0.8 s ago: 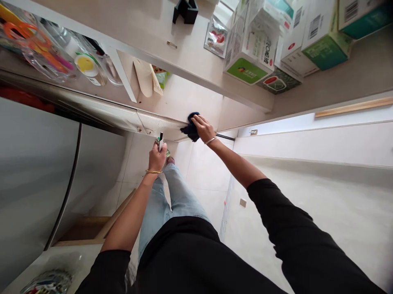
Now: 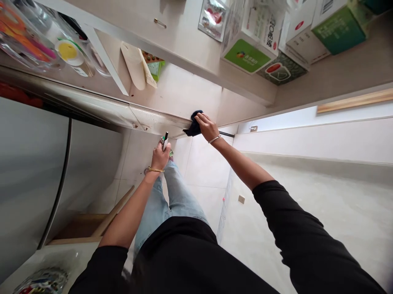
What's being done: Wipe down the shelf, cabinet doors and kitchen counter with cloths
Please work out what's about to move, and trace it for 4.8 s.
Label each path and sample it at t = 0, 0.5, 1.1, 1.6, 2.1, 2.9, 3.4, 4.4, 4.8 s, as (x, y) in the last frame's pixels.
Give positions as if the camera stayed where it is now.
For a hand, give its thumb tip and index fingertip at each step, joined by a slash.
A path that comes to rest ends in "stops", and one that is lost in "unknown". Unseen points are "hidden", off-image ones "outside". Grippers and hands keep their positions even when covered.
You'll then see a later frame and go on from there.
dark blue cloth: (195, 123) (192, 140) (193, 152) (203, 146) (198, 102) (199, 114) (200, 116) (208, 118) (207, 110)
bunch of pen and small tubes: (165, 141) (173, 137) (171, 156) (163, 141) (167, 142) (163, 154) (160, 162) (163, 169) (162, 169)
left hand: (169, 144)/(168, 145) (181, 139)/(180, 140) (181, 159)/(178, 159) (179, 137)/(175, 140) (179, 141)/(177, 139) unknown
right hand: (196, 120)/(189, 116) (201, 137)/(200, 135) (210, 154)/(208, 157) (217, 147)/(212, 143) (205, 87)/(207, 96) (203, 107)/(206, 111) (203, 112)/(207, 113) (203, 115)/(205, 117) (207, 100)/(209, 99)

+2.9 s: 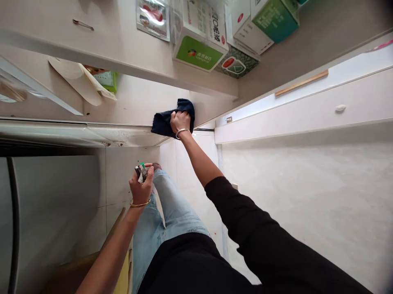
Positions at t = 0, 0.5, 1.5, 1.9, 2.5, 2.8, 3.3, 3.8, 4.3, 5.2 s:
dark blue cloth: (172, 118) (173, 120) (182, 121) (179, 113) (179, 119) (182, 118) (182, 115) (185, 124) (155, 126) (169, 118)
bunch of pen and small tubes: (146, 176) (140, 191) (150, 193) (154, 191) (162, 186) (159, 194) (154, 192) (156, 195) (142, 194) (152, 195)
right hand: (173, 111)/(178, 114) (176, 116)/(180, 116) (176, 120)/(179, 121) (176, 104)/(178, 102) (176, 101)/(177, 101) (174, 114)/(178, 113) (171, 93)/(174, 98) (178, 123)/(178, 120) (158, 127)/(151, 126) (170, 106)/(176, 97)

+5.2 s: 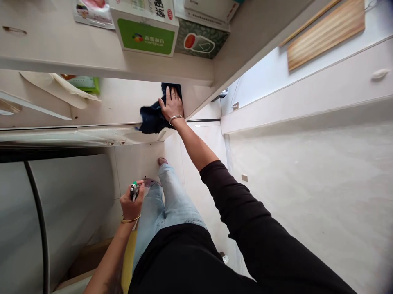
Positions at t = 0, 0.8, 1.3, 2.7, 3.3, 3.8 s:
dark blue cloth: (158, 113) (170, 118) hidden (75, 235) (144, 175) (176, 157)
bunch of pen and small tubes: (134, 190) (113, 209) outside outside stops
left hand: (143, 185)/(142, 183) (115, 206)/(117, 202) outside (95, 229)/(86, 219) (136, 180)/(132, 180) (83, 99)/(45, 93)
right hand: (156, 100)/(163, 89) (168, 124)/(169, 122) unknown

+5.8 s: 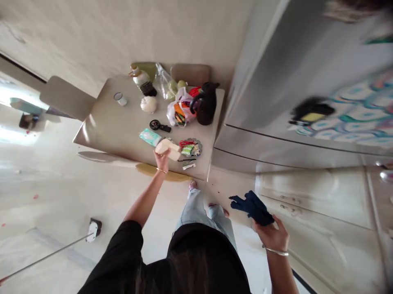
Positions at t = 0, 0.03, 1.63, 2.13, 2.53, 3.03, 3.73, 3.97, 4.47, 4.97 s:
dark blue cloth: (253, 207) (248, 205) (258, 198) outside outside outside outside outside (290, 244) (257, 210)
beige insoles: (168, 149) (161, 146) hidden hidden hidden hidden hidden hidden (142, 124) (142, 124)
pill blister pack: outside outside outside outside outside outside outside (376, 266) (252, 198) hidden
right hand: (272, 216)/(269, 214) (267, 212)/(264, 211) (275, 209)/(277, 200) outside outside outside outside unknown

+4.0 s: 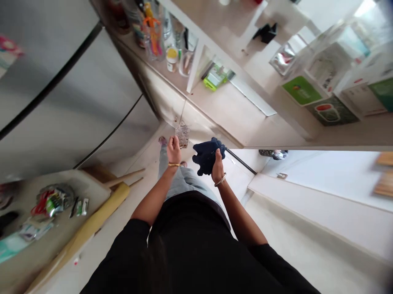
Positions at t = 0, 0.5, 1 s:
dark blue cloth: (202, 163) (162, 174) (124, 187)
pill blister pack: (182, 135) (106, 189) hidden
left hand: (173, 139)/(176, 146) (109, 190)/(107, 190) (30, 215)/(32, 207)

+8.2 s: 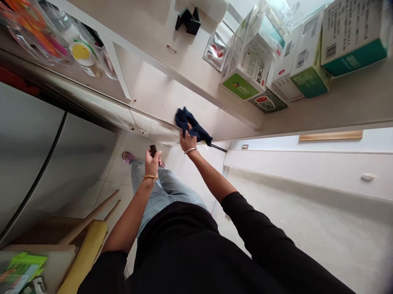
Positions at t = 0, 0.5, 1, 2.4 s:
dark blue cloth: (192, 127) (203, 138) (185, 172) (185, 149)
small dark rectangular item: (153, 150) (154, 151) (168, 147) (185, 129)
left hand: (161, 152)/(154, 152) (167, 149)/(156, 155) (176, 145)/(172, 141) (185, 129)/(188, 137)
right hand: (179, 128)/(178, 126) (209, 139)/(201, 139) (192, 154)/(190, 161) (183, 130)/(181, 137)

